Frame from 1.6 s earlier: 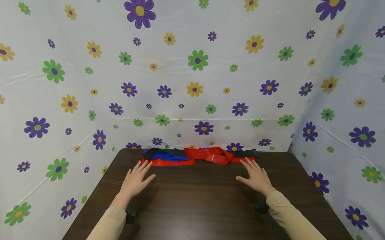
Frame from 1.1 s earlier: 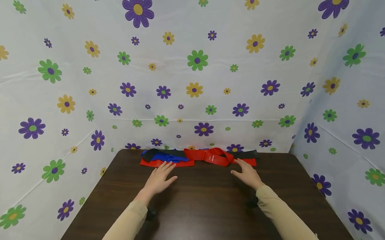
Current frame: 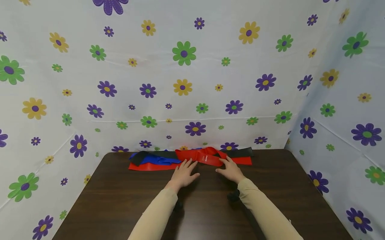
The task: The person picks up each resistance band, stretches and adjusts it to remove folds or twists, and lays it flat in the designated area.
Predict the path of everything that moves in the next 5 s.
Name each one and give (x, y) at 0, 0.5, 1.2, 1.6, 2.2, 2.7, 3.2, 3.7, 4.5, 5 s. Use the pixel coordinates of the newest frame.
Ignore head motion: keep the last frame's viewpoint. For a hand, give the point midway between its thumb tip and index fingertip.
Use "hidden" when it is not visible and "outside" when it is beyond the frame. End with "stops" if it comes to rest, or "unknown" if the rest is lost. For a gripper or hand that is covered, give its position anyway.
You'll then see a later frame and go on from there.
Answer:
red resistance band: (202, 157) (202, 157) (203, 156) (205, 155) (207, 156) (205, 198) (194, 195) (189, 195) stops
left hand: (198, 169) (203, 167) (197, 160) (192, 151) (187, 150) (179, 165) (166, 182) (155, 181) (153, 186) (153, 186)
right hand: (219, 166) (220, 164) (226, 163) (223, 163) (223, 159) (220, 169) (213, 194) (220, 198) (218, 202) (219, 204)

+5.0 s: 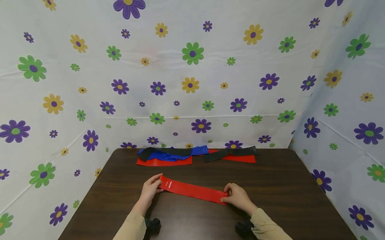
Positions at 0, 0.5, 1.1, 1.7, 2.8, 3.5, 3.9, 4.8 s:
red resistance band: (194, 191) (193, 193) (193, 193) (193, 193) (192, 187) (191, 191) (187, 190) (182, 191)
left hand: (160, 180) (160, 181) (159, 183) (158, 184) (158, 185) (158, 188) (153, 193) (152, 202)
right hand: (223, 199) (224, 198) (223, 196) (223, 196) (223, 179) (221, 179) (216, 177) (206, 168)

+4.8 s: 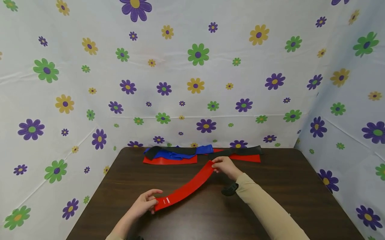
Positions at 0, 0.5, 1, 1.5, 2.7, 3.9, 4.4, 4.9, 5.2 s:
red resistance band: (188, 189) (191, 189) (192, 189) (191, 190) (189, 191) (182, 194) stops
left hand: (159, 199) (165, 206) (170, 210) (171, 213) (172, 221) (175, 226) (176, 231) stops
right hand: (212, 166) (209, 163) (209, 163) (207, 164) (199, 158) (187, 162) (188, 165) stops

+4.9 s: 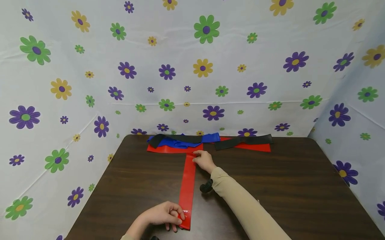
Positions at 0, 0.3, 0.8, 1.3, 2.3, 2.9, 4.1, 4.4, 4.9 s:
left hand: (182, 224) (182, 224) (182, 223) (181, 219) (180, 221) (179, 222) (188, 166) (180, 161) (153, 156)
right hand: (192, 158) (190, 156) (189, 158) (189, 157) (189, 158) (195, 161) (212, 158) (206, 158) (200, 156)

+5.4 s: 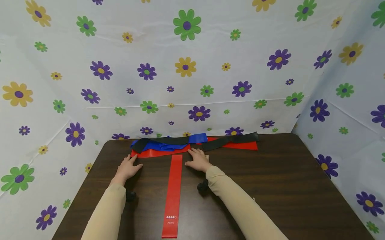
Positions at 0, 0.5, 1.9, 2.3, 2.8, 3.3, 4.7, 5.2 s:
red resistance band: (161, 153) (162, 153) (174, 154) (185, 170) (190, 180) (189, 179) (188, 178) (188, 176)
left hand: (137, 161) (134, 154) (136, 148) (148, 163) (152, 179) stops
right hand: (185, 158) (184, 152) (211, 143) (225, 162) (230, 177) (227, 175) (223, 178) (223, 177)

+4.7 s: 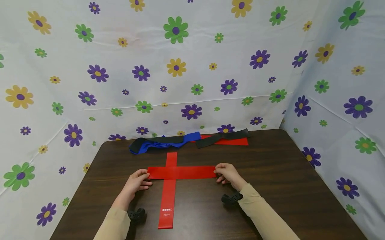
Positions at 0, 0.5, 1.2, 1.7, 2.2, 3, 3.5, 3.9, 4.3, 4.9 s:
red resistance band: (182, 173) (182, 171) (183, 176) (183, 177) (183, 175) (184, 172) (187, 176) (186, 179) (186, 180) (184, 184)
left hand: (147, 175) (148, 176) (149, 176) (149, 176) (149, 176) (152, 187) (160, 202) (166, 212) (173, 218) (177, 222)
right hand: (215, 172) (215, 171) (215, 172) (216, 173) (215, 165) (212, 152) (206, 148) (201, 146) (196, 146) (189, 150)

